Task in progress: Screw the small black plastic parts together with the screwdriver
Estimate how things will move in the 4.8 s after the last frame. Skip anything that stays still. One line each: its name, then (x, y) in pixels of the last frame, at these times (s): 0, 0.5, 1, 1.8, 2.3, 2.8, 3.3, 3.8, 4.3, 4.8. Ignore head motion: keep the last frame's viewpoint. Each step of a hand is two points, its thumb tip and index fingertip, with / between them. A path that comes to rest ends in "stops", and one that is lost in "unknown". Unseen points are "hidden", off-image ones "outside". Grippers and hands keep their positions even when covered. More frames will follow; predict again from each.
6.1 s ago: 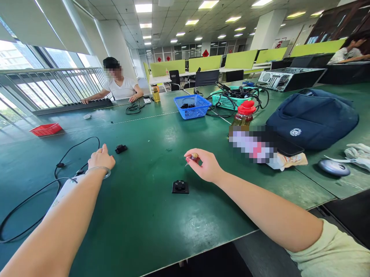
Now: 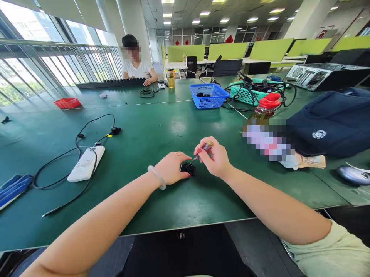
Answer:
small clear-handled screwdriver: (202, 151) (198, 175) (202, 155) (202, 152) (190, 180) (198, 163) (193, 169) (195, 163) (198, 159) (191, 168)
black plastic square base: (188, 168) (182, 160) (183, 160) (182, 160) (183, 160) (182, 159) stops
left hand: (189, 174)/(192, 161) (183, 163)/(186, 155) (187, 162)/(188, 156) (188, 163)/(188, 155) (184, 163)/(188, 156) (185, 163)/(188, 156) (183, 162)/(185, 154) stops
right hand: (197, 149)/(200, 149) (186, 173)/(194, 175) (196, 151)/(197, 156) (194, 148)/(197, 160) (180, 181)/(188, 179) (188, 163)/(191, 168) (186, 172)/(192, 174) (185, 167)/(187, 166) (189, 157)/(191, 164) (183, 169)/(191, 172)

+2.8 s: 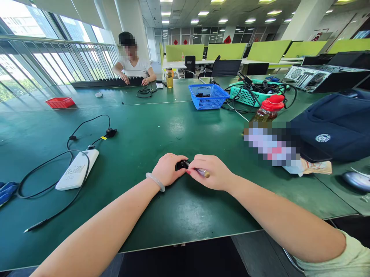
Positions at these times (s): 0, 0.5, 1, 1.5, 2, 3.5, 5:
small clear-handled screwdriver: (199, 171) (194, 177) (197, 171) (200, 166) (192, 176) (197, 157) (200, 157)
right hand: (190, 171)/(192, 176) (187, 180)/(193, 182) (186, 175)/(187, 173) (191, 164)/(192, 171) (183, 177)/(192, 180) (192, 158)/(193, 161) (201, 156)/(198, 159)

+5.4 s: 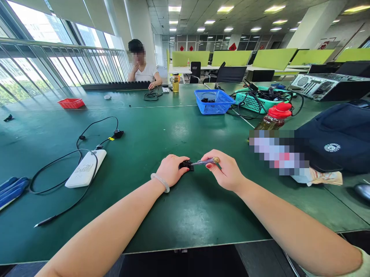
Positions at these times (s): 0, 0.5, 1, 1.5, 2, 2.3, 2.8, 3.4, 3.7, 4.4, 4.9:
small clear-handled screwdriver: (206, 162) (192, 190) (207, 163) (199, 180) (208, 163) (208, 165) (190, 191) (199, 181) (207, 162) (200, 160) (212, 151)
tiny black plastic clip: hidden hidden hidden hidden hidden hidden hidden hidden (190, 158) (196, 153) (196, 153)
left hand: (187, 168)/(189, 160) (186, 168)/(188, 159) (187, 168)/(189, 160) (186, 168)/(188, 159) (187, 168)/(189, 160) (187, 168)/(189, 160) (185, 168)/(188, 159) (186, 168)/(189, 157) (187, 169)/(187, 151) (188, 171)/(190, 160) (188, 170)/(189, 161)
right hand: (206, 162)/(203, 164) (189, 197)/(192, 194) (203, 163)/(200, 167) (194, 182)/(194, 184) (205, 162)/(200, 168) (205, 165)/(200, 170) (186, 195)/(191, 192) (194, 181)/(193, 179) (203, 162)/(199, 162) (198, 163)/(195, 159) (213, 149)/(219, 140)

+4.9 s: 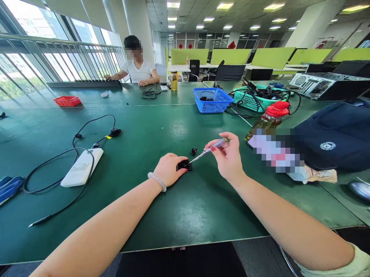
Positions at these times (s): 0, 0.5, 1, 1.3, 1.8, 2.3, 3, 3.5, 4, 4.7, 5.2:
small clear-handled screwdriver: (209, 149) (200, 158) (200, 154) (205, 153) (199, 157) (213, 141) (204, 150) stops
black plastic square base: (184, 165) (185, 165) (184, 165) (184, 165) (185, 165) (183, 163) (185, 164) (171, 158) (119, 146) (114, 143) (105, 151)
left hand: (186, 169)/(187, 159) (186, 169)/(188, 159) (187, 169)/(189, 159) (186, 169)/(188, 159) (188, 170)/(189, 160) (177, 155)/(179, 144) (187, 164)/(190, 154) (170, 166)/(179, 159) (118, 149)/(124, 142) (119, 142)/(117, 138) (107, 143)/(107, 134)
right hand: (210, 147)/(216, 138) (201, 157)/(199, 154) (201, 152)/(200, 147) (212, 149)/(210, 144) (195, 157)/(198, 155) (216, 142)/(215, 139) (208, 148)/(206, 145) (210, 148)/(206, 143) (211, 147)/(207, 141) (210, 147)/(206, 142) (210, 149)/(205, 144)

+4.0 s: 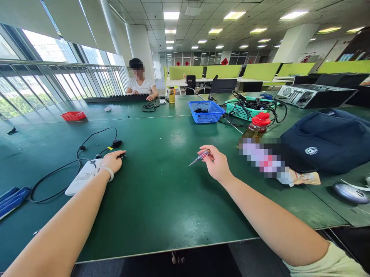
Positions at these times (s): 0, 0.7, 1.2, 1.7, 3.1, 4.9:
black plastic square base: (121, 156) (116, 153) (108, 161) hidden (109, 159) hidden
left hand: (119, 159)/(125, 152) (120, 153)/(119, 149) (110, 153)/(110, 146) unknown

